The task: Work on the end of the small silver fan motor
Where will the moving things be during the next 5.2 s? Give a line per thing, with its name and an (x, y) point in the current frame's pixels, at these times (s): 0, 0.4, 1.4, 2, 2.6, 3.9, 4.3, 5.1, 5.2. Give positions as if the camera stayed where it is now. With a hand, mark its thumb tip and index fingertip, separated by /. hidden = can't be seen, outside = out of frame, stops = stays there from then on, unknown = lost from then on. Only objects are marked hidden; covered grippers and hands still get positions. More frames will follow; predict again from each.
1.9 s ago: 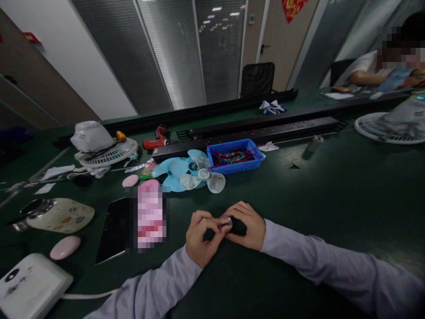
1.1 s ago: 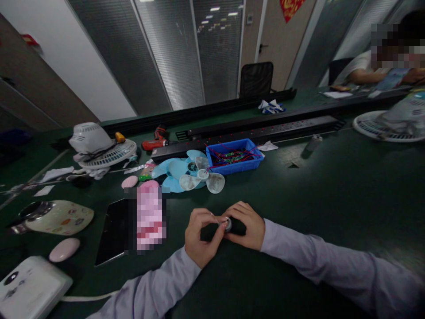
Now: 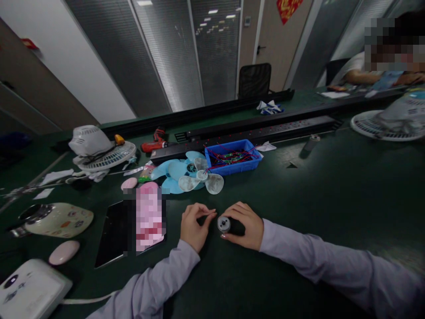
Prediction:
left hand: (213, 213)/(209, 213) (212, 214)/(211, 213) (219, 226)/(220, 221) (220, 226)/(216, 219) (214, 215)/(210, 214) (221, 225)/(216, 221) (215, 215)/(212, 213) (220, 224)/(212, 228) (218, 224)/(211, 228)

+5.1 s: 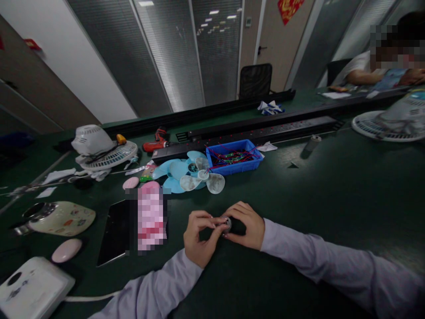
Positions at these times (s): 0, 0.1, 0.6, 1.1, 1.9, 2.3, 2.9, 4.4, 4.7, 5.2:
left hand: (221, 224)/(214, 227) (219, 223)/(213, 227) (221, 226)/(218, 227) (224, 226)/(223, 224) (226, 227)/(223, 222) (226, 229)/(225, 224) (224, 227)/(222, 231) (219, 224)/(220, 219) (221, 223)/(221, 217) (213, 212)/(202, 210)

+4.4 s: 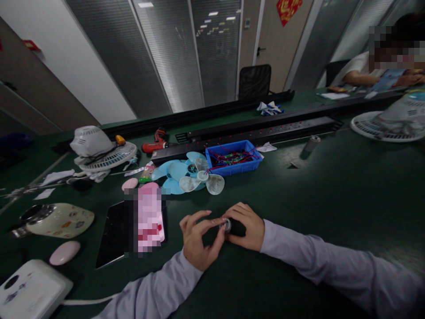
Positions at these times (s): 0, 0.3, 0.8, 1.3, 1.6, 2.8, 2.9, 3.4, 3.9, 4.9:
left hand: (219, 226)/(220, 221) (220, 224)/(220, 218) (212, 213)/(202, 211) (214, 218)/(215, 208) (210, 215)/(204, 219) (221, 226)/(220, 218) (221, 226)/(218, 219) (222, 223)/(212, 220) (215, 216)/(214, 210) (222, 226)/(218, 230)

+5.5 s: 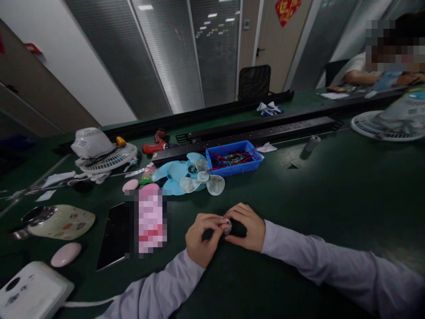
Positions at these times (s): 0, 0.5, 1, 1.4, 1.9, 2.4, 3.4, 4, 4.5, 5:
left hand: (223, 225)/(220, 229) (224, 228)/(223, 225) (225, 223)/(226, 223) (215, 213)/(216, 210) (216, 218)/(217, 213) (222, 223)/(226, 220) (223, 226)/(226, 222) (223, 226)/(228, 223) stops

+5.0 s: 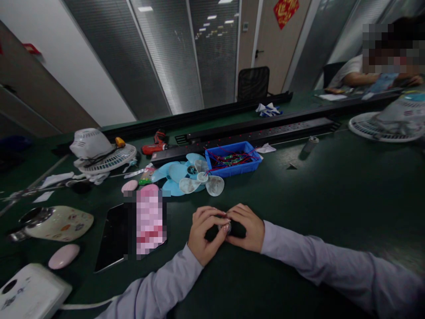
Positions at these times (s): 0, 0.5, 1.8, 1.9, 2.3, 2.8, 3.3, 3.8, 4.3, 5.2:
left hand: (224, 227)/(229, 224) (222, 226)/(224, 225) (217, 219)/(221, 214) (214, 216)/(219, 211) (220, 223)/(224, 220) (223, 226)/(226, 223) (220, 226)/(227, 221) (221, 225)/(227, 223) (223, 225)/(226, 224) (224, 223)/(228, 222)

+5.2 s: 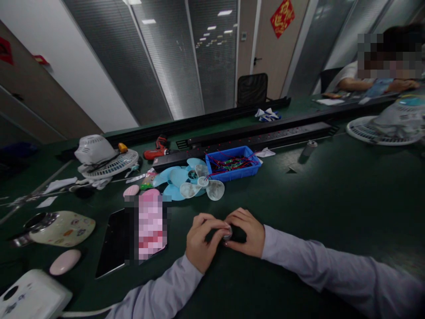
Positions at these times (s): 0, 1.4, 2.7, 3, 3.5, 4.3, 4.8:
left hand: (225, 228)/(228, 227) (219, 226)/(215, 225) (222, 232)/(219, 227) (221, 231)/(220, 227) (222, 231)/(215, 226) (212, 232)/(210, 225) (219, 230)/(214, 232)

